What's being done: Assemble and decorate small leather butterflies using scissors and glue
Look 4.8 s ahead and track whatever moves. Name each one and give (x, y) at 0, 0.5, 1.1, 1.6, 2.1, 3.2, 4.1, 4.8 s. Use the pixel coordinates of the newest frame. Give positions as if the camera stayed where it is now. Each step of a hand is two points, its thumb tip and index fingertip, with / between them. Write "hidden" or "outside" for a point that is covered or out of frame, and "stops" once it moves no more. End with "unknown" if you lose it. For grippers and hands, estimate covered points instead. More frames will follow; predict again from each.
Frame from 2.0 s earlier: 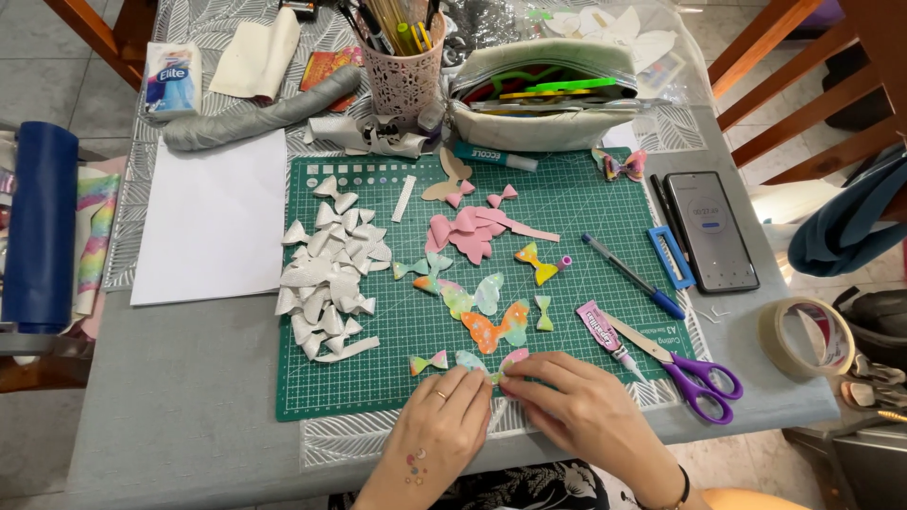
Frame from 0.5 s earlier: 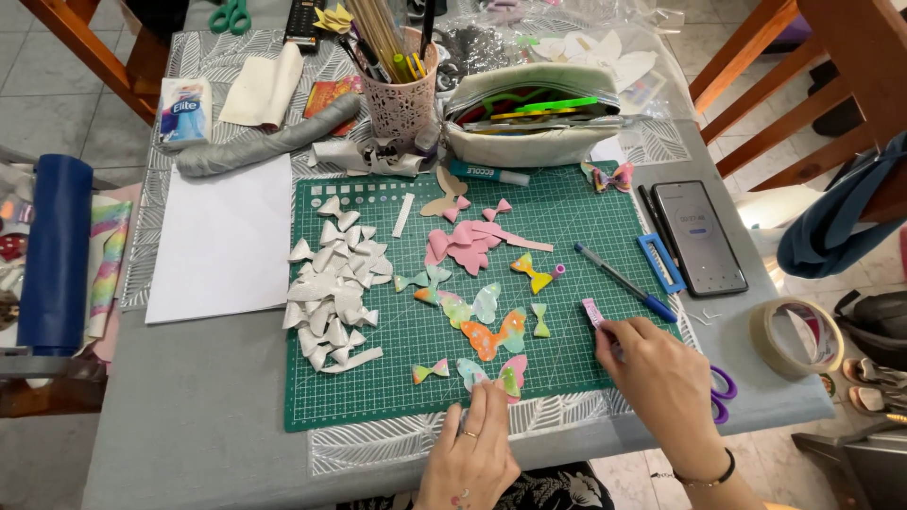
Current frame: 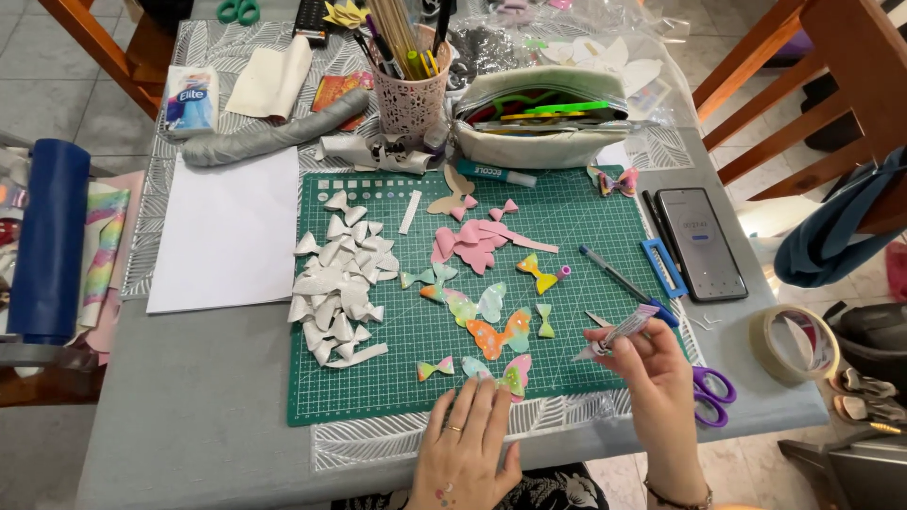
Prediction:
pink and white glue tube: (621, 331) (560, 356) (571, 350) (539, 363) (535, 364) (587, 347) (617, 340) (617, 340)
small green and pink bow: (435, 368) (435, 368) (435, 368) (435, 368) (435, 368) (435, 368) (497, 382) (499, 384)
left hand: (516, 443)/(508, 389) (477, 464)/(480, 438) (524, 445)/(512, 393) (523, 438)/(511, 389) (521, 435)/(511, 388) (522, 437)/(518, 395) (485, 390)/(485, 372) (488, 392)/(495, 382)
right hand: (618, 341)/(616, 334) (558, 360)/(544, 359) (562, 364)/(552, 354) (529, 373)/(521, 367) (526, 374)/(520, 365) (585, 355)/(577, 341) (513, 396)/(508, 370) (516, 395)/(514, 384)

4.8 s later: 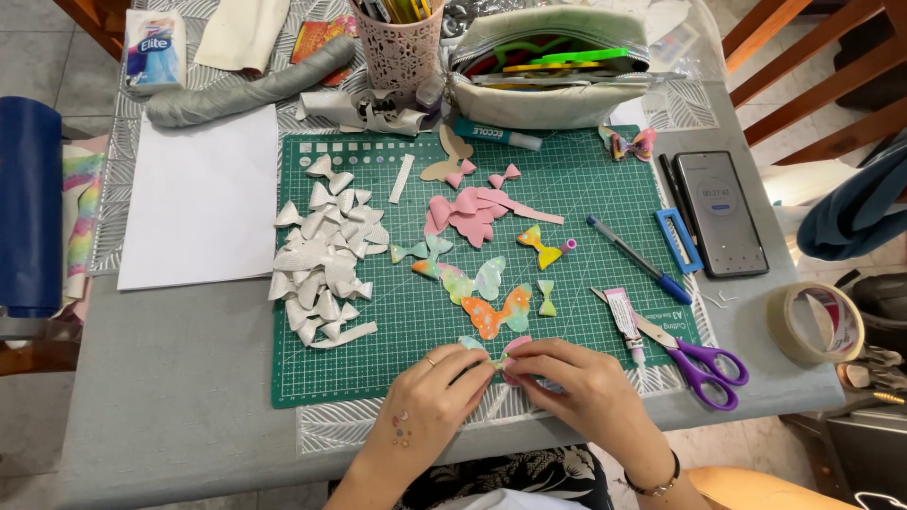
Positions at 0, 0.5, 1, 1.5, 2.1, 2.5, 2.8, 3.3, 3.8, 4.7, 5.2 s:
left hand: (485, 377)/(492, 367) (483, 382)/(494, 363) (473, 384)/(491, 360) (491, 401)/(497, 363) (519, 429)/(491, 364) (514, 429)/(488, 366) (514, 425)/(488, 369) stops
right hand: (514, 381)/(512, 370) (512, 380)/(512, 370) (514, 379)/(507, 363) (522, 399)/(506, 365) (516, 397)/(503, 363) stops

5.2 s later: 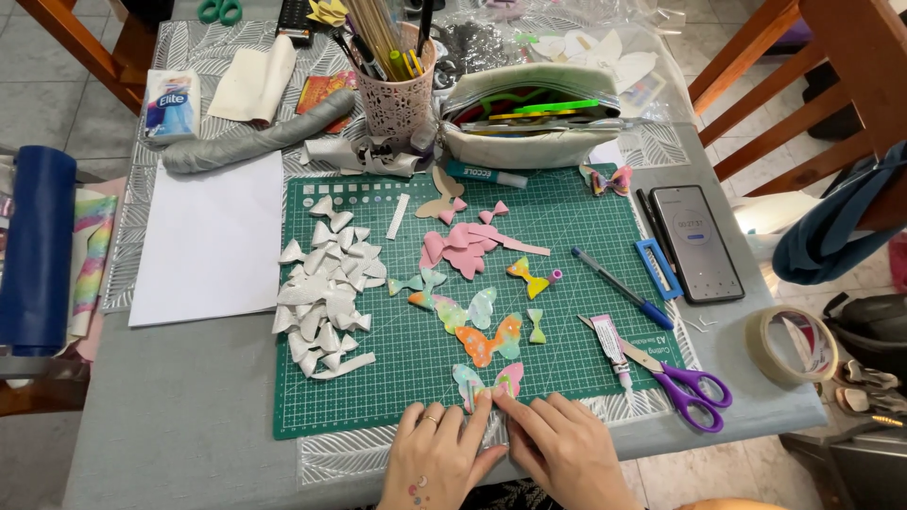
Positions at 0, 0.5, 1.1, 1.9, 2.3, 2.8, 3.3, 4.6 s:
blue and pink leather butterfly: (488, 385) (489, 386) (490, 384) (489, 397) (492, 406) (560, 352) (615, 206) (614, 210)
small green and pink bow: (489, 391) (490, 392) (491, 390) (490, 404) (497, 412) (561, 359) (616, 210) (614, 213)
left hand: (510, 441)/(488, 392) (509, 440)/(488, 393) (497, 428)/(489, 389) (445, 429)/(452, 398) (443, 426)/(450, 396) stops
right hand: (510, 424)/(499, 393) (509, 423)/(498, 390) (511, 420)/(500, 390) (494, 414)/(496, 396) (520, 411)/(514, 400) (568, 364)/(567, 345) (626, 220)/(621, 213) (508, 307)/(507, 287)

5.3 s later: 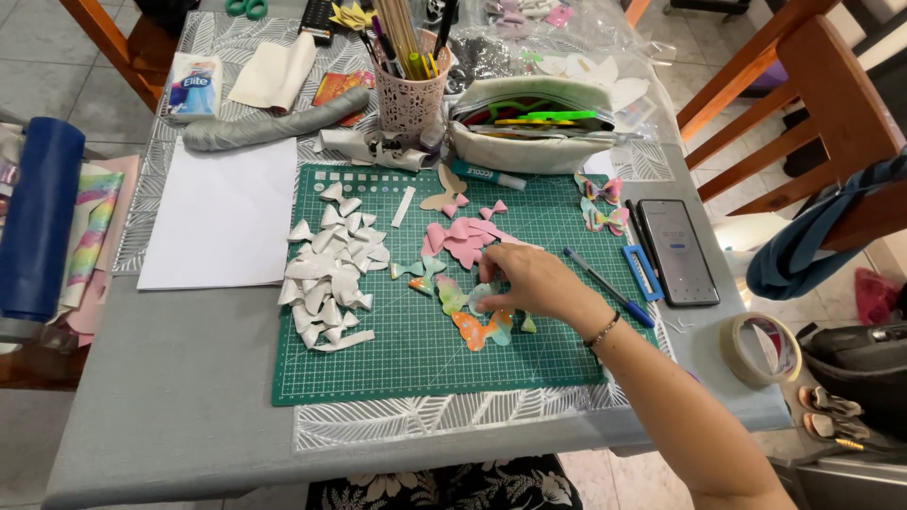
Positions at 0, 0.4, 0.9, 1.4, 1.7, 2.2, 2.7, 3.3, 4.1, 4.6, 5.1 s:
pink and white glue tube: (608, 342) (608, 342) (608, 342) (608, 342) (604, 344) (593, 350) (563, 402) (593, 360) (586, 354) (530, 355) (521, 356)
green and pale blue leather butterfly: (465, 297) (557, 246) (530, 378) (488, 374) (489, 371) (489, 371) (489, 371) (487, 372) stops
orange and mint leather butterfly: (483, 330) (483, 330) (486, 331) (474, 308) stops
right hand: (481, 310)/(492, 283) (584, 262)/(593, 251) (561, 369)/(554, 358) (514, 361)/(520, 333) (581, 375)/(611, 344) (600, 371)/(597, 362) (545, 415)/(537, 408) (590, 370)/(585, 360) (578, 368)/(572, 356) (518, 368)/(512, 365) (514, 371)/(511, 370)

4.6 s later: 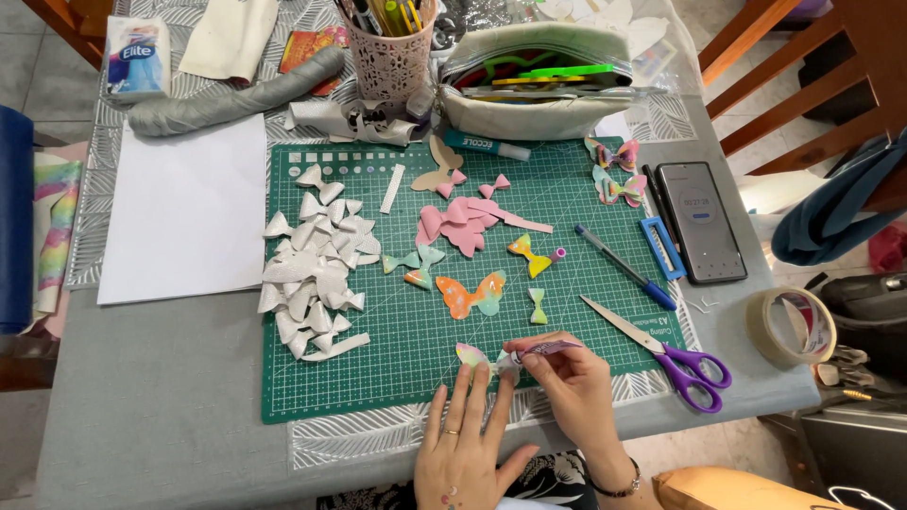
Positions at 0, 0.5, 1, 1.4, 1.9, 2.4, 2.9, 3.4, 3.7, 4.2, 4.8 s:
pink and white glue tube: (539, 351) (530, 353) (592, 343) (602, 356) stops
green and pale blue leather butterfly: (489, 364) (488, 364) (491, 366) (492, 368) (500, 350) (501, 353) (499, 356) (510, 366) (515, 373) (522, 382) (528, 384)
purple-handled scissors: (663, 351) (663, 351) (663, 351) (663, 351) (663, 351) (663, 349) (666, 352) (663, 408) (556, 441) (552, 451) (555, 454)
left hand: (540, 442)/(509, 375) (539, 441)/(509, 376) (503, 404)/(457, 350) (489, 382)/(473, 347) (501, 377)/(504, 365) (507, 372)/(509, 362) (508, 380)/(507, 369) (507, 385)/(511, 387) (513, 390)/(512, 392) (516, 394)/(513, 401) (522, 400)/(516, 399)
right hand: (524, 354)/(517, 350) (520, 358)/(516, 356) (616, 343)/(590, 322) (535, 378)/(537, 330) (530, 367)/(535, 357) (697, 379)/(692, 348) (697, 394)/(684, 345) (627, 463)/(641, 445) outside/(547, 466) outside/(530, 480) outside/(544, 491)

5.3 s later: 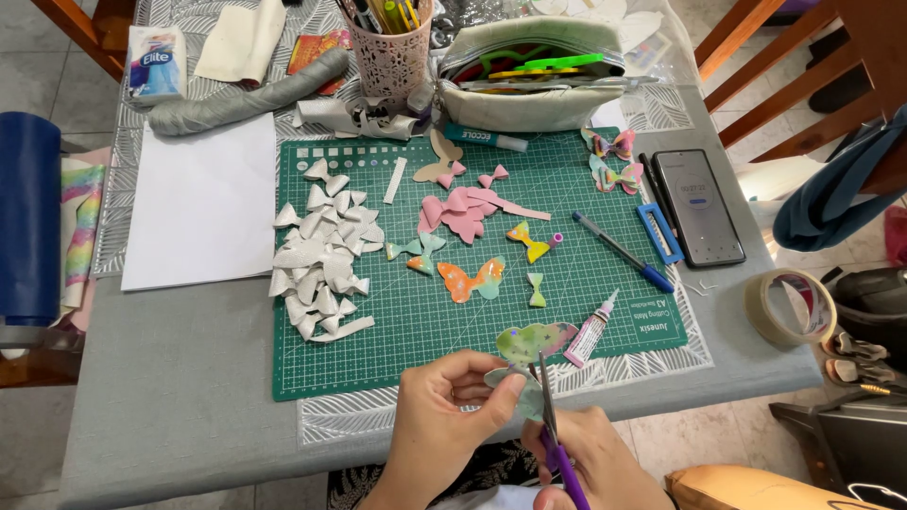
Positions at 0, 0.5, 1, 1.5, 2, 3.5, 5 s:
green and pale blue leather butterfly: (527, 366) (529, 369) (530, 374) (531, 377) (535, 382) (535, 386) (540, 387)
purple-handled scissors: (550, 429) (552, 431) (555, 433) (560, 434) (564, 429) (581, 420) (557, 433)
left hand: (519, 382)/(515, 375) (520, 385)/(513, 375) (525, 392)/(520, 385) (525, 396)/(519, 388) (531, 400)/(528, 397) (529, 406)/(528, 400) (534, 389)/(532, 379)
right hand: (547, 490)/(549, 467) (548, 494)/(551, 469) (556, 499)/(552, 468) (560, 499)/(567, 468) (571, 503)/(578, 464) (593, 495)/(619, 451) (561, 495)/(542, 470)

